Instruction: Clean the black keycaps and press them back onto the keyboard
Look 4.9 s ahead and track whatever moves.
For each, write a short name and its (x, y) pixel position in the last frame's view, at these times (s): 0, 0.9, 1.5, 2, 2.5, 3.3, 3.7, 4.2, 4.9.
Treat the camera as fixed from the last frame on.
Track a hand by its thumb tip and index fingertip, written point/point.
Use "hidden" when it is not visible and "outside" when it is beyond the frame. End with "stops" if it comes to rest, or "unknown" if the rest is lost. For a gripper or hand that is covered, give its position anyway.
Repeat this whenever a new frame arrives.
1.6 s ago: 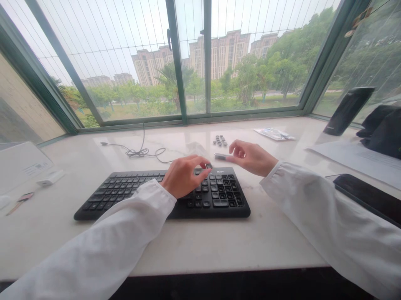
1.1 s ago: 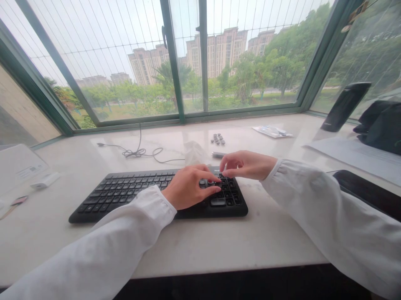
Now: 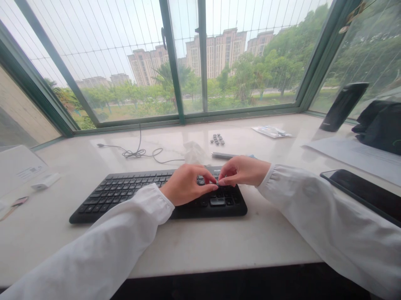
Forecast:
black keycap: (217, 184) (219, 185) (218, 184) (218, 183) (218, 184) (218, 187) (219, 194) stops
left hand: (218, 188)/(217, 185) (220, 188)/(218, 184) (219, 187)/(215, 187) (220, 186)/(214, 189) (219, 185)/(218, 186) (217, 185)/(219, 186) (198, 160)/(197, 161) (186, 157)/(181, 161) (179, 154)/(177, 157)
right hand: (219, 185)/(221, 185) (220, 185)/(224, 187) (219, 185)/(223, 187) (219, 184)/(223, 187) (218, 187)/(222, 187) (219, 186)/(223, 188) (224, 166)/(231, 167) (225, 149)/(229, 150) (210, 139)/(210, 140)

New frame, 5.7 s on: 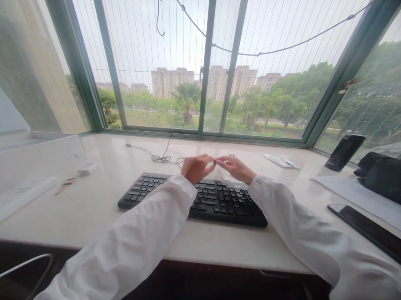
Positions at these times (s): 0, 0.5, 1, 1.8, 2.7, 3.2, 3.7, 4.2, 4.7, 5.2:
white cleaning wipe: (216, 172) (217, 166) (218, 172) (221, 170) (222, 169) (223, 166) (220, 169) (222, 175) stops
black keycap: (214, 162) (215, 165) (217, 166) (219, 161) (218, 163) (222, 163) (220, 163) (221, 165) (220, 164) (223, 165)
left hand: (215, 165)/(215, 161) (215, 168)/(214, 166) (218, 168)/(216, 165) (221, 164)/(220, 158) (220, 165)/(218, 161) (226, 162)/(222, 165) (224, 164)/(217, 161) (223, 167)/(221, 164) (223, 166)/(219, 163) (224, 168)/(224, 163)
right hand: (216, 161)/(214, 162) (217, 163)/(216, 165) (217, 166)/(214, 169) (224, 160)/(215, 162) (221, 162)/(219, 165) (224, 165)/(219, 162) (223, 162)/(218, 161) (225, 161)/(218, 164) (224, 163)/(219, 164) (222, 158)/(217, 164)

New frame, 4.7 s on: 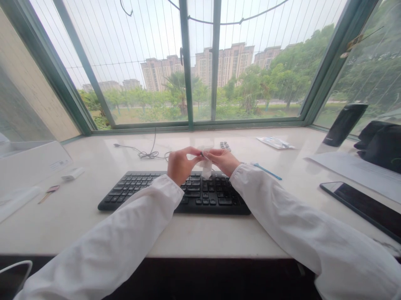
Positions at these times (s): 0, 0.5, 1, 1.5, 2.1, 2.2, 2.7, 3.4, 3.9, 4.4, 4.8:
white cleaning wipe: (206, 163) (209, 165) (209, 167) (211, 156) (204, 153) stops
black keycap: (202, 154) (205, 155) (202, 157) (200, 153) (218, 171) (221, 177) (228, 184) (228, 195) stops
left hand: (205, 156)/(202, 153) (206, 158)/(205, 153) (202, 159)/(203, 155) (199, 157)/(201, 153) (218, 176)/(217, 171) (221, 182)/(221, 177) (226, 189)/(231, 187) (229, 197)/(226, 194) stops
right hand: (205, 153)/(201, 154) (203, 148)/(199, 155) (203, 153)/(199, 157) (207, 146)/(207, 150) (224, 167)/(227, 173) (227, 172)/(230, 177) (229, 184)/(233, 192) (228, 190)/(234, 198) (229, 191)/(235, 198) (231, 197)/(233, 199) (231, 195)/(232, 197)

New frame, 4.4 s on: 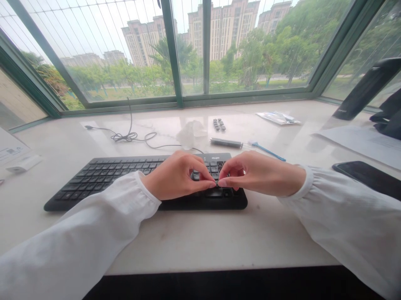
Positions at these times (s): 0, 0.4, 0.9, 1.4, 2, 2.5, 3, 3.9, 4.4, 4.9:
black keycap: (217, 183) (217, 182) (218, 181) (218, 182) (216, 184) (216, 185) (217, 186) (208, 186) stops
left hand: (215, 185)/(214, 186) (216, 186)/(216, 183) (216, 185)/(216, 181) (217, 186)/(217, 184) (210, 189)/(215, 192) (212, 190)/(207, 197) (212, 187)/(202, 198) (180, 141)/(174, 150) (171, 139)/(168, 145) (173, 142)/(172, 148)
right hand: (220, 187)/(223, 188) (221, 185)/(223, 186) (222, 183)/(222, 183) (223, 184)/(227, 187) (220, 185)/(224, 177) (220, 185)/(232, 173) (219, 184)/(233, 171) (235, 142)/(245, 141) (227, 120)/(230, 121) (219, 118)/(214, 119)

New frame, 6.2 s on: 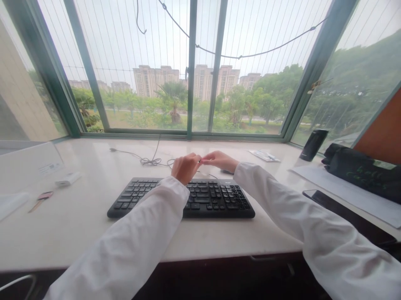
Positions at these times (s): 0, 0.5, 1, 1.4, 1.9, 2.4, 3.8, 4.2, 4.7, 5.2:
white cleaning wipe: (206, 169) (205, 163) (212, 167) (214, 166) (213, 166) (212, 169) (211, 171) (211, 172) (210, 159) (204, 159)
black keycap: (200, 161) (201, 163) (210, 165) (213, 162) (214, 162) (215, 160) (211, 167) (212, 168) (213, 166) (210, 167)
left hand: (201, 163)/(200, 161) (202, 166)/(203, 163) (213, 164)/(212, 161) (214, 163)/(212, 159) (217, 164)/(213, 160) (217, 164)/(213, 159) (209, 168)/(209, 167) (212, 170)/(212, 168) (213, 169)/(213, 166) (212, 170)/(206, 168)
right hand: (201, 160)/(201, 163) (205, 161)/(207, 163) (215, 162)/(209, 164) (219, 161)/(212, 161) (219, 160)/(211, 160) (220, 159)/(212, 164) (214, 168)/(215, 173) (215, 168)/(218, 172) (213, 159)/(215, 164) (212, 166)/(211, 168)

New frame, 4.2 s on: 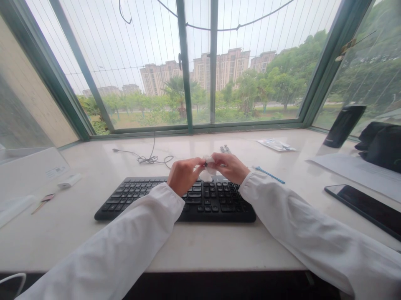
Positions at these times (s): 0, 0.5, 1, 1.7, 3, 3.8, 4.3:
white cleaning wipe: (209, 168) (208, 153) (203, 154) stops
black keycap: (206, 164) (206, 162) (203, 164) (230, 172) (229, 183) stops
left hand: (205, 166)/(206, 165) (206, 166)/(206, 162) (206, 167)/(200, 165) (214, 171)/(211, 173) (228, 185)/(230, 183) stops
right hand: (208, 164)/(213, 169) (208, 154)/(212, 159) (204, 162)/(205, 164) (226, 173)/(228, 174) (227, 183)/(231, 184) stops

